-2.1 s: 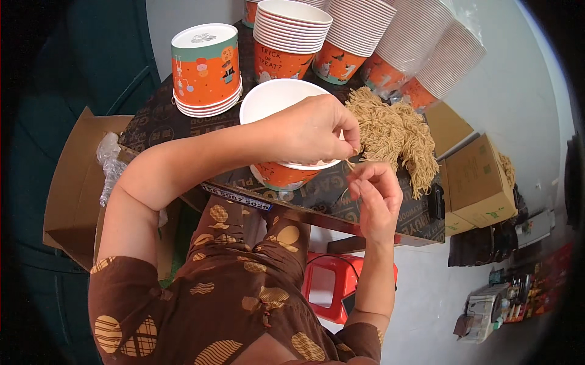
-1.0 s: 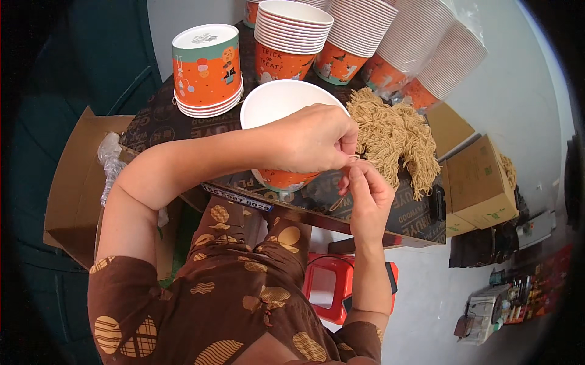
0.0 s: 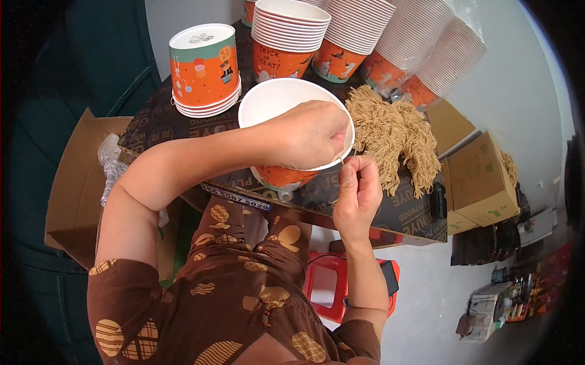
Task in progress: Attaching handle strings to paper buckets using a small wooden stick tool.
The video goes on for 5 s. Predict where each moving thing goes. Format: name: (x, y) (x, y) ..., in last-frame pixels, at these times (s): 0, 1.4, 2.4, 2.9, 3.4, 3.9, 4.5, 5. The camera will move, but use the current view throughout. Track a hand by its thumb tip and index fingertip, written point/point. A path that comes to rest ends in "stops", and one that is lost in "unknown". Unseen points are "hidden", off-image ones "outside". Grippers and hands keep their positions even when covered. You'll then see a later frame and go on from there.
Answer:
left hand: (334, 144)/(327, 143) (331, 155)/(329, 151) (326, 155)/(325, 150) (328, 151)/(326, 146) (328, 150)/(327, 145) (328, 151)/(332, 146) stops
right hand: (345, 165)/(346, 171) (349, 163)/(348, 163) (359, 162)/(353, 159) (346, 178)/(344, 168) (345, 174)/(345, 159) (347, 166)/(347, 156) stops

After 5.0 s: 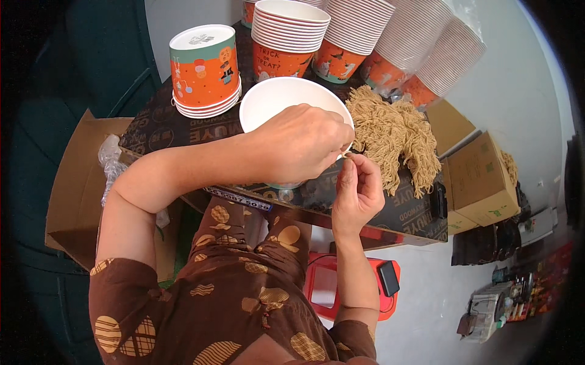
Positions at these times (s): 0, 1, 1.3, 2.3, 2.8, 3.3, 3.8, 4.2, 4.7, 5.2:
left hand: (333, 153)/(336, 146) (338, 141)/(332, 141) (338, 144)/(331, 143) (344, 142)/(336, 137) (337, 144)/(329, 139) (327, 141)/(332, 134) (332, 151)/(329, 146) (335, 148)/(332, 145) (336, 151)/(338, 145) (333, 155)/(338, 148)
right hand: (345, 163)/(348, 156) (343, 164)/(351, 156) (342, 165)/(346, 167) (339, 172)/(343, 164) (333, 167)/(342, 156) (349, 164)/(351, 161) (354, 164)/(354, 161) (340, 170)/(343, 165) (348, 166)/(345, 166) (347, 159)/(348, 159)

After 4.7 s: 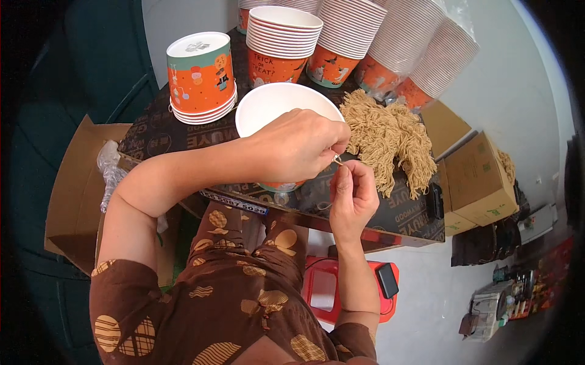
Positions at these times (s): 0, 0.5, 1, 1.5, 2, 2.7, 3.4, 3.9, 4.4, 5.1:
tan twine handle string: (339, 162) (339, 159) (339, 157) (338, 157) (337, 157) (335, 162) (337, 163) (335, 162) (338, 161) (339, 175)
left hand: (328, 154)/(331, 148) (326, 158)/(330, 151) (326, 157)/(332, 151) (329, 156)/(332, 148) (328, 152)/(330, 146) (327, 156)/(333, 151) (321, 164)/(323, 154) (327, 163)/(329, 152) (324, 158)/(322, 153) (321, 156)/(315, 155)
right hand: (341, 169)/(339, 168) (340, 161)/(341, 162) (339, 159)/(345, 162) (338, 159)/(341, 155) (336, 162)/(337, 158) (344, 160)/(338, 162) (345, 160)/(339, 165) (344, 160)/(339, 164) (344, 161)/(340, 164) (346, 182)/(343, 179)

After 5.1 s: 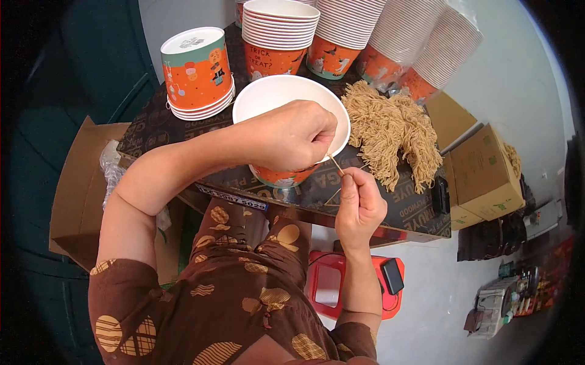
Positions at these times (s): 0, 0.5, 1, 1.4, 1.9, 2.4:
orange Halloween paper bucket: (289, 131) (289, 131) (289, 131) (331, 144) (317, 139) (226, 206)
tan twine handle string: (339, 169) (339, 165) (342, 165) (373, 165) (352, 187) (320, 228)
left hand: (320, 149)/(313, 148) (321, 147)/(321, 142) (316, 156)/(311, 152) (302, 140)/(293, 139) (278, 137)/(284, 135) (160, 243)/(159, 228)
right hand: (347, 176)/(343, 172) (342, 172)/(336, 169) (350, 163)/(343, 162) (385, 160)/(375, 162) (370, 167)/(362, 171) (286, 256)/(276, 246)

